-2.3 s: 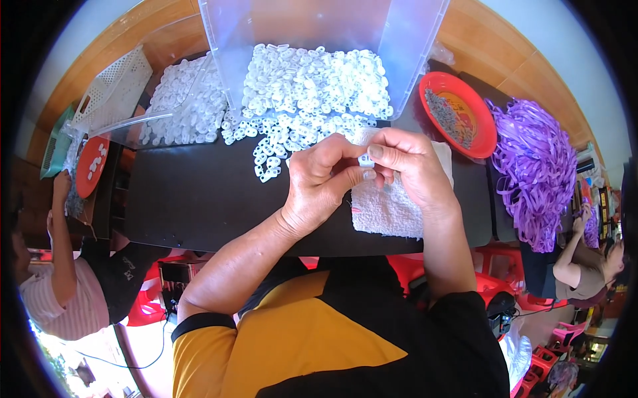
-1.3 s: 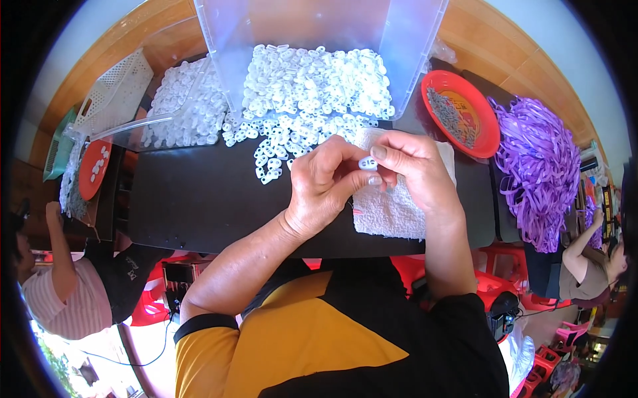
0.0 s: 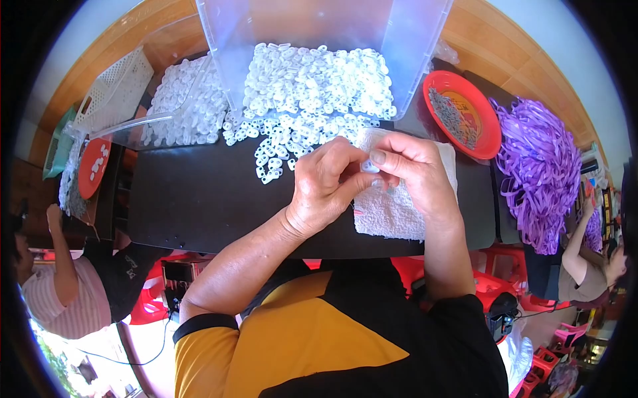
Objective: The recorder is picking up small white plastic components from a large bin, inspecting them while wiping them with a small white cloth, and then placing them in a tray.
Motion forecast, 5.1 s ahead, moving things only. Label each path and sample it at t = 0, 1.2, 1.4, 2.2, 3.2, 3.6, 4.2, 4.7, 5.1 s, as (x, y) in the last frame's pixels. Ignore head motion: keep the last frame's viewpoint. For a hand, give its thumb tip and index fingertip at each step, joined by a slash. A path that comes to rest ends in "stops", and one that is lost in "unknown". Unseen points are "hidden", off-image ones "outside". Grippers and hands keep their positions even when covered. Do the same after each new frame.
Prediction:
small white plastic component: (370, 166) (370, 142) (367, 142) (469, 63) hidden hidden hidden hidden hidden
small white plastic component: hidden hidden hidden hidden (311, 156) (301, 155) (303, 178) (343, 177) (362, 159)
left hand: (371, 178)/(361, 161) (361, 151)/(361, 151) (360, 151)/(359, 153) (300, 289)/(300, 284) (250, 284)/(254, 284) (238, 286)/(244, 285) (273, 188)/(294, 194) (329, 160)/(334, 167) (347, 148)/(350, 156)
right hand: (374, 154)/(372, 163) (380, 144)/(377, 152) (376, 144)/(374, 150) (468, 61)/(470, 68) (320, 150)/(314, 146) (307, 155)/(302, 150) (315, 171)/(313, 170) (355, 174)/(353, 172) (370, 159)/(369, 149)

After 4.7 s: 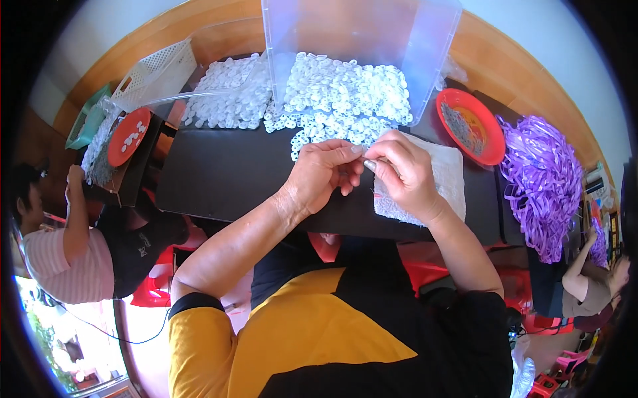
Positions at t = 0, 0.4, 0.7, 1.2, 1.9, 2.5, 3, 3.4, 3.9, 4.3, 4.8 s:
small white plastic component: (367, 161) (383, 149) (388, 145) (380, 148) hidden hidden hidden hidden (423, 147) (417, 148) (390, 145)
left hand: (356, 147)/(360, 155) (371, 140)/(373, 147) (376, 138)/(377, 147) (373, 139)/(377, 146) (377, 153)/(379, 153) (384, 189)/(387, 186) (386, 185)/(387, 184) (385, 185)/(387, 183) (386, 180)/(389, 176) (380, 165)/(383, 162) (375, 147)/(376, 146)
right hand: (377, 160)/(376, 156) (389, 149)/(389, 140) (396, 144)/(393, 136) (386, 149)/(386, 140) (442, 178)/(439, 174) (428, 170)/(423, 167) (423, 158)/(420, 151) (424, 154)/(418, 149) (425, 152)/(421, 148) (423, 150)/(419, 148) (397, 147)/(394, 142)

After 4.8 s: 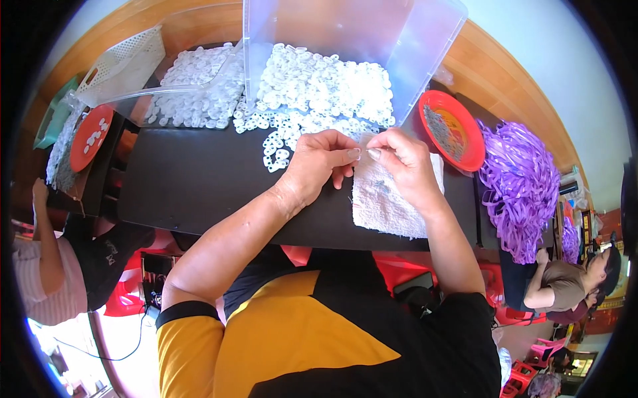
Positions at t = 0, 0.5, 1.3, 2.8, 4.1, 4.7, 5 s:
small white plastic component: (373, 151) (362, 143) (354, 143) (358, 147) hidden hidden hidden
small white plastic component: hidden hidden hidden hidden hidden (377, 135) (383, 147)
left hand: (357, 153)/(357, 151) (352, 144)/(352, 143) (348, 145)/(347, 143) (347, 147)/(344, 149) (331, 127)/(330, 133) (334, 128)/(334, 133) (344, 137)/(343, 144)
right hand: (380, 153)/(377, 148) (366, 144)/(368, 142) (360, 145)/(361, 144) (364, 146)/(363, 141) (338, 92)/(327, 88) (379, 134)/(380, 128) (394, 149)/(392, 147)

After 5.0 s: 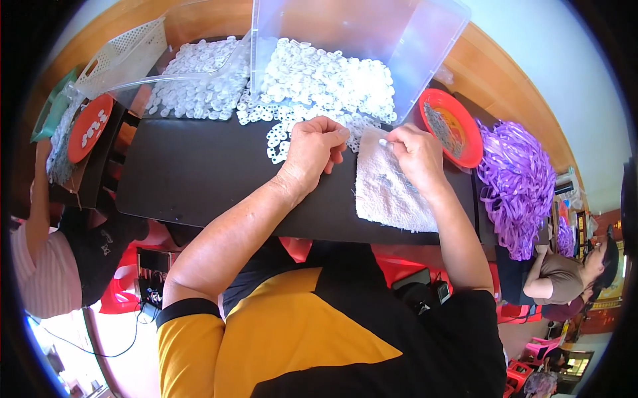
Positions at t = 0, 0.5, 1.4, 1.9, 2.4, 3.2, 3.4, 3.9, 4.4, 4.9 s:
small white plastic component: (384, 142) (378, 132) (362, 122) (351, 116) (350, 119) (350, 117) (348, 118) (341, 125) (349, 121) (334, 155)
left hand: (346, 131)/(345, 138) (349, 133)/(347, 137) (317, 107)/(321, 111) (331, 115)/(332, 118) (335, 118)/(336, 124) (342, 119)/(344, 124) (343, 122)/(342, 128) (338, 126)/(336, 133) (338, 118)/(340, 127) (312, 98)/(320, 107)
right hand: (394, 144)/(392, 142) (380, 134)/(380, 130) (312, 150)/(310, 149) (357, 111)/(353, 114) (356, 114)/(352, 116) (359, 112)/(356, 115) (357, 115)/(353, 117) (345, 121)/(343, 128) (353, 117)/(351, 124) (336, 155)/(346, 153)

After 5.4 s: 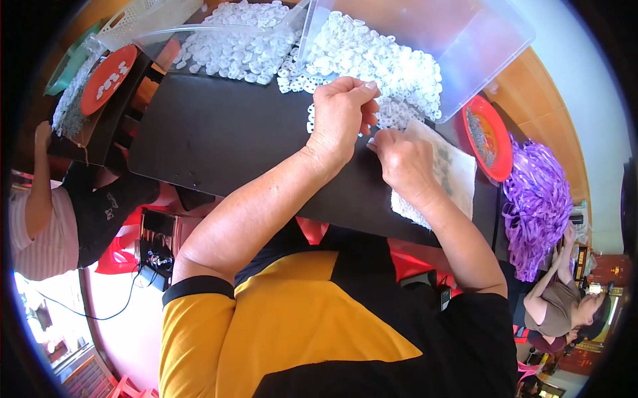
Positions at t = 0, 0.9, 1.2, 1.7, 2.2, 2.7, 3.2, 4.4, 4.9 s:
small white plastic component: (371, 142) (405, 122) (408, 126) (406, 117) outside hidden hidden hidden hidden
right hand: (375, 145)/(384, 147) (415, 115)/(411, 130) (416, 119)/(409, 130) (416, 112)/(412, 122) (485, 109)/(472, 116) (475, 187)/(474, 189) (462, 194)/(471, 202) (459, 187)/(465, 192) (461, 192)/(465, 189)

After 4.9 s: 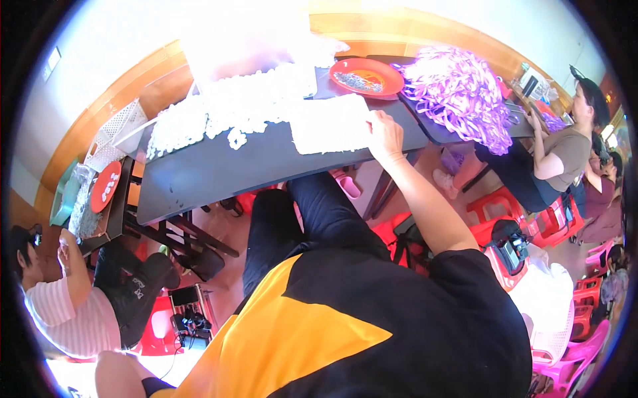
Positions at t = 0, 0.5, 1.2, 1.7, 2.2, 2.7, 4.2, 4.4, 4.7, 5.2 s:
right hand: (364, 123)/(366, 119) (381, 125)/(387, 124) (323, 121)/(317, 120) (338, 120)/(332, 117) (331, 116)/(327, 112) (307, 127)/(303, 120) (281, 111)/(280, 108) (283, 103)/(284, 101) stops

